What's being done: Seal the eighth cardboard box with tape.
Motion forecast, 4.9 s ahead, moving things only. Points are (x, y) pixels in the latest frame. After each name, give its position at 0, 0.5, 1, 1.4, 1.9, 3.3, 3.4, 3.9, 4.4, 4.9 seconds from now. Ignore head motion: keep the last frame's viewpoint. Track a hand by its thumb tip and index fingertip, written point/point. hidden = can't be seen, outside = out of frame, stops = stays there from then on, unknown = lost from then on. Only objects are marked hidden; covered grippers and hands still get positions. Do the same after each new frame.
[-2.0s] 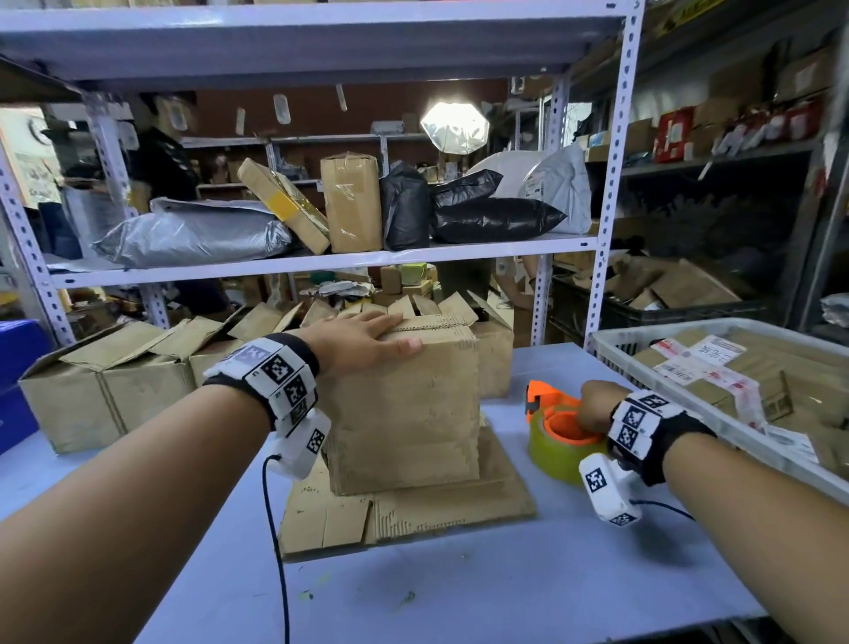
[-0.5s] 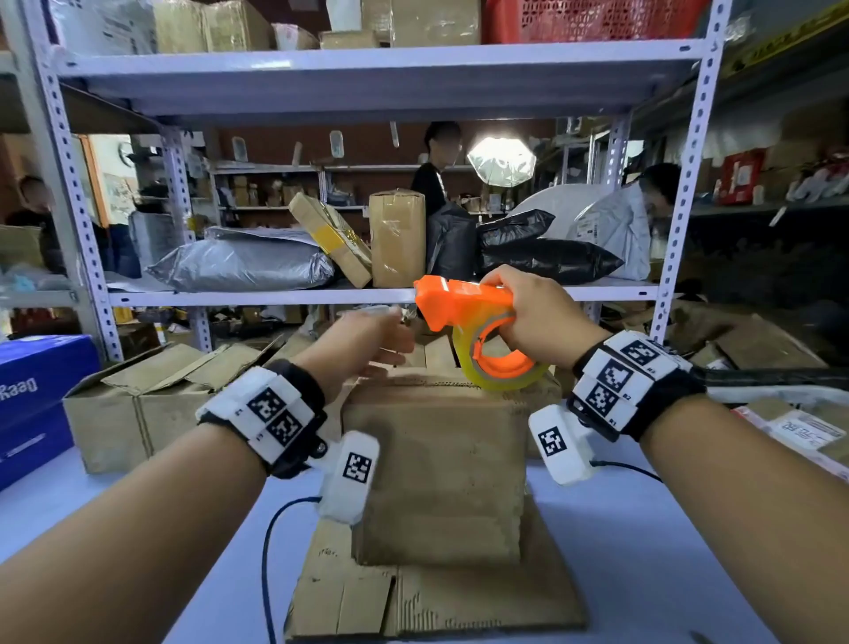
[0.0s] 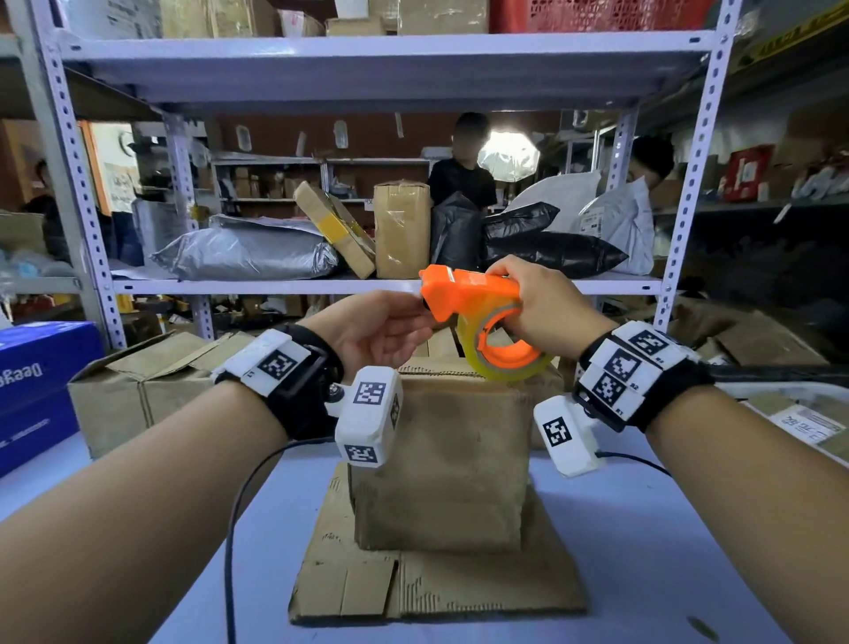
orange tape dispenser with tape roll: (488, 320) (480, 313) (529, 297) (522, 358) (535, 386) (567, 387) (573, 391) (664, 434) (652, 489) (627, 472)
left hand: (425, 302)/(438, 316) (416, 293)/(420, 304) (316, 273)/(319, 283) (335, 363)/(322, 384) (357, 383)/(342, 409) (505, 424)/(482, 346) (501, 429)/(482, 346) (491, 427)/(465, 359) (491, 427)/(465, 363) (492, 429)/(467, 351)
right hand: (500, 320)/(484, 285) (515, 306)/(481, 275) (561, 294)/(528, 256) (553, 328)/(509, 307) (559, 355)/(521, 333) (560, 359)/(531, 346) (569, 352)/(530, 341) (652, 401)/(603, 375) (648, 463)/(604, 423) (615, 424)/(555, 411)

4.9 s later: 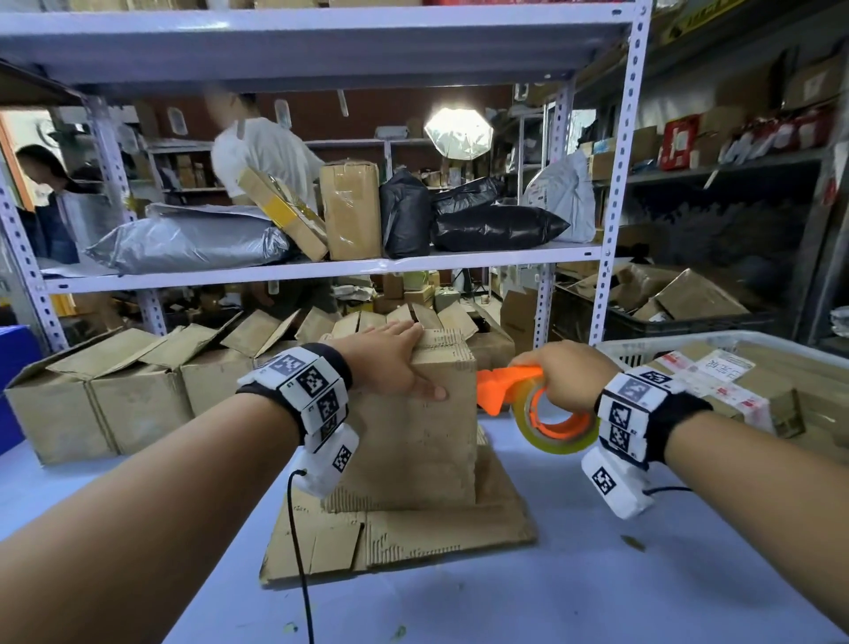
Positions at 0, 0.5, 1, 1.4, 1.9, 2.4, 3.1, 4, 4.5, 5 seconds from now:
orange tape dispenser with tape roll: (540, 404) (532, 432) (543, 447) (502, 461) stops
brown cardboard box with white label: (403, 424) (403, 424) (403, 424) (403, 424) (403, 424) (403, 424) (396, 423) (373, 338) (399, 416) (402, 422)
left hand: (444, 391)/(418, 322) (443, 391)/(417, 323) (443, 390)/(418, 323) (444, 391)/(419, 323) (452, 353)/(428, 325) (382, 335)/(363, 333) (349, 345)/(337, 327) (270, 229)/(290, 244) (305, 321)/(331, 340) (314, 398)/(328, 365)
right hand: (556, 377)/(503, 371) (554, 426)/(550, 426) (555, 444)/(575, 442) (482, 317)/(484, 323) (429, 332)/(449, 318) (430, 337)/(440, 319) (436, 347)/(425, 356) (497, 235)/(468, 265) (474, 305)/(461, 314) (456, 373)/(461, 348)

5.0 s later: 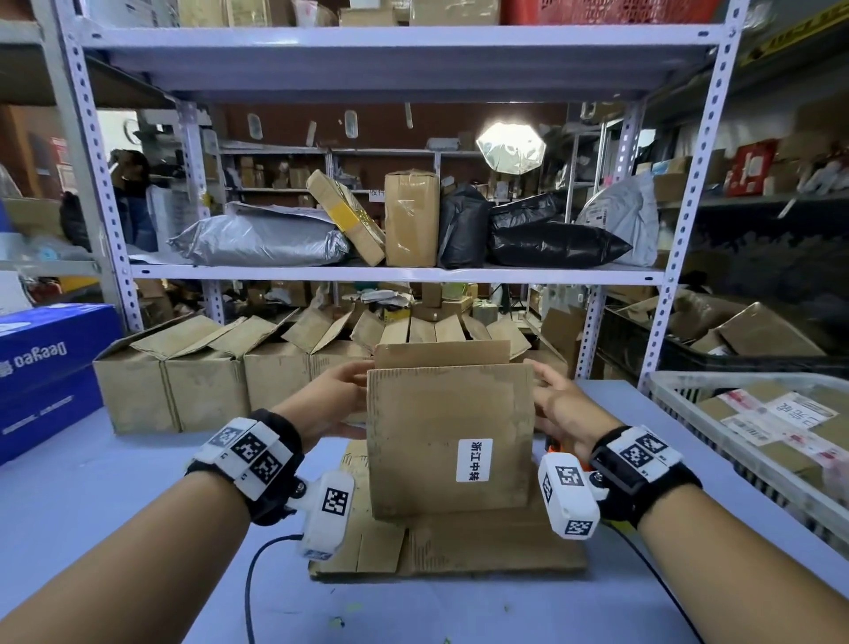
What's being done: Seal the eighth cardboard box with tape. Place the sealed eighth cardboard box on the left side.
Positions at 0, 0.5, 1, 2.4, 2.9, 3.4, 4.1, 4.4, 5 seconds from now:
brown cardboard box with white label: (450, 432) (452, 441) (453, 445) (452, 452) (491, 411) (621, 334) (580, 364) (588, 362) (588, 362)
plain brown cardboard box: (447, 532) (447, 532) (447, 532) (447, 532) (447, 532) (447, 532) (449, 494) (451, 481) (452, 413)
left hand: (370, 399)/(384, 368) (369, 399)/(389, 387) (408, 383)/(397, 390) (428, 450)/(409, 368) (436, 428)/(419, 335) (456, 490)/(468, 431) (449, 492)/(465, 438) (422, 402)/(440, 397) (411, 319)/(378, 283)
right hand: (510, 389)/(516, 364) (508, 386)/(494, 371) (523, 372)/(500, 384) (447, 409)/(443, 372) (513, 419)/(503, 353) (623, 321)/(654, 307) (581, 344)/(595, 349) (499, 374)/(520, 353) (521, 366)/(520, 361)

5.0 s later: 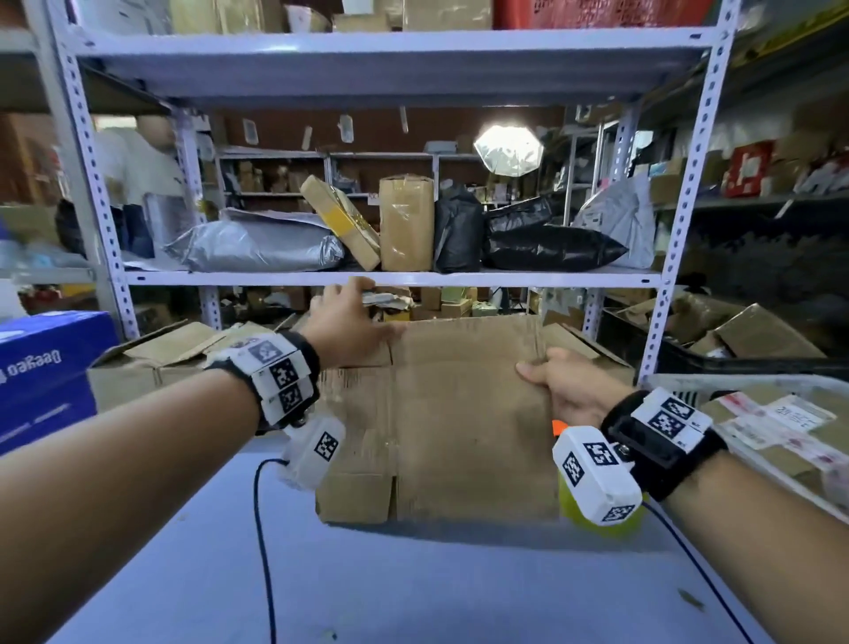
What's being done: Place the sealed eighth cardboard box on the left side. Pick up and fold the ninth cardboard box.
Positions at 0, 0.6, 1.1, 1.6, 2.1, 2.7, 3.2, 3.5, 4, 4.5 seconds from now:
plain brown cardboard box: (440, 422) (426, 418) (425, 423) (434, 432) (432, 433) (435, 437) (446, 446) (451, 445) (457, 445) (438, 443)
left hand: (404, 325)/(371, 289) (402, 375)/(315, 318) (404, 397)/(362, 299) (402, 412)/(389, 361) (372, 354)/(396, 369) (376, 367)/(371, 330) (388, 375)/(386, 358) (369, 375)/(396, 421) (379, 402)/(403, 456) (361, 420)/(355, 463)
right hand: (515, 371)/(514, 366) (497, 374)/(494, 356) (476, 412)/(478, 365) (473, 408)/(480, 346) (496, 369)/(496, 358) (494, 367)/(506, 339) (500, 383)/(506, 346) (513, 382)/(513, 346) (522, 380)/(517, 349) (493, 380)/(483, 346)

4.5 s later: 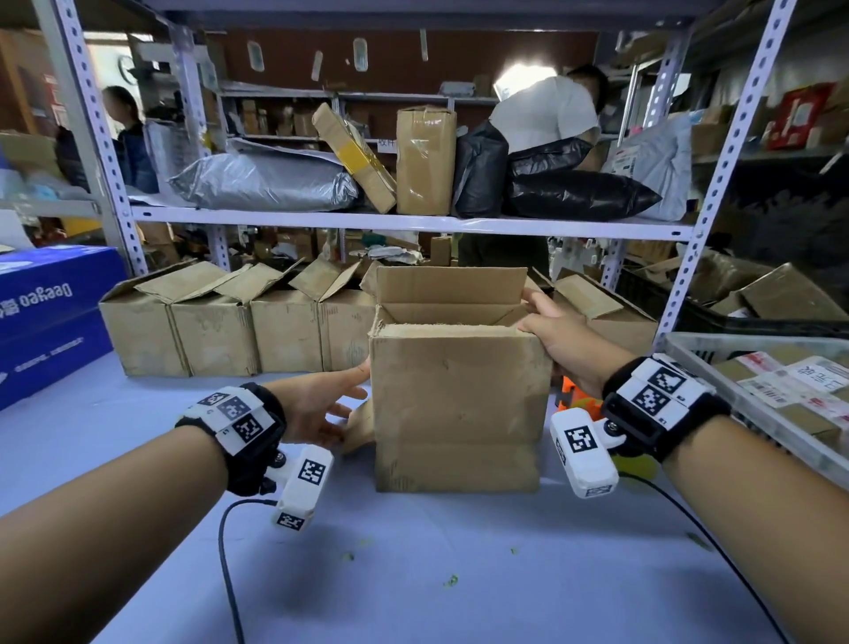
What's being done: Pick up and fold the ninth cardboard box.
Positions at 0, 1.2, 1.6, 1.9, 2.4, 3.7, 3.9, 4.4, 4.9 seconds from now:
plain brown cardboard box: (458, 385) (467, 399) (467, 402) (460, 412) (454, 416) (459, 424) stops
left hand: (378, 362)/(370, 404) (389, 373)/(386, 419) (382, 384)/(385, 374) (370, 395)/(376, 388) (439, 368)/(407, 284) (451, 404)/(433, 335) (465, 408)/(448, 317) (459, 413)/(449, 334) (461, 413)/(463, 339)
right hand: (515, 325)/(506, 291) (544, 361)/(547, 333) (544, 361)/(548, 323) (523, 359)/(511, 350) (513, 347)/(499, 365) (468, 407)/(473, 328) (470, 406)/(472, 325) (463, 403)/(466, 335) (461, 369)/(470, 336)

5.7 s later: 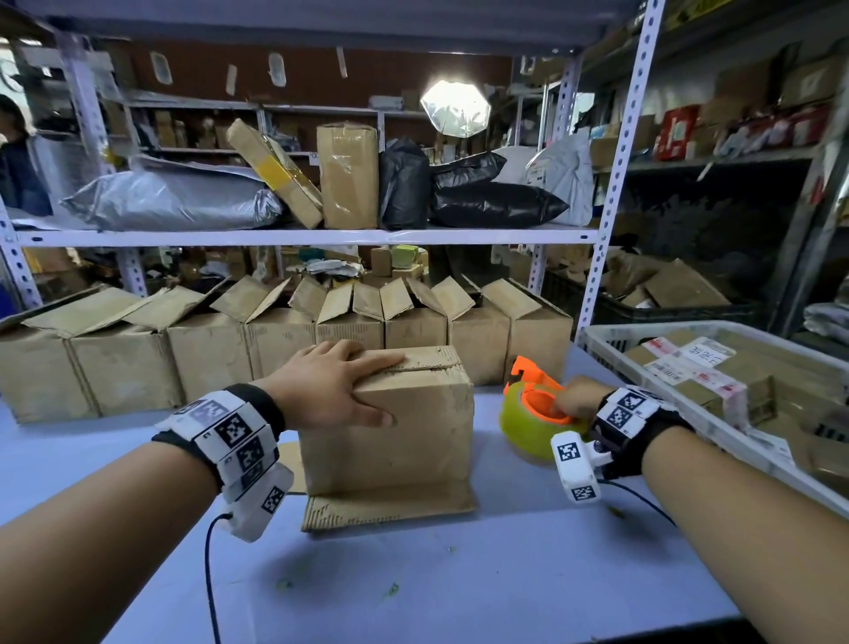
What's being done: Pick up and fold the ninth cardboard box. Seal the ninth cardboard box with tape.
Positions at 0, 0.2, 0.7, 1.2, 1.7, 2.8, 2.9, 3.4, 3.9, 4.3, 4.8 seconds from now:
orange tape dispenser with tape roll: (537, 414) (524, 345) (436, 309) (430, 308) (429, 307) (424, 314) (422, 314) (414, 301) (425, 275) (449, 312) (438, 319)
left hand: (395, 414)/(403, 348) (397, 415)/(404, 348) (394, 419)/(401, 351) (393, 419)/(402, 349) (393, 419)/(401, 349) (366, 299)/(372, 315) (364, 287)/(370, 310) (353, 276)/(352, 288) (314, 245)/(317, 252) (271, 299)/(273, 320) (301, 372)/(298, 392)
right hand: (538, 399)/(556, 407) (546, 362)/(530, 349) (452, 300)/(435, 273) (451, 309)/(431, 275) (455, 306)/(428, 276) (451, 311)/(422, 281) (445, 314)/(421, 282) (442, 304)/(417, 267) (459, 271)/(426, 238) (474, 303)/(440, 275) (467, 310)/(429, 288)

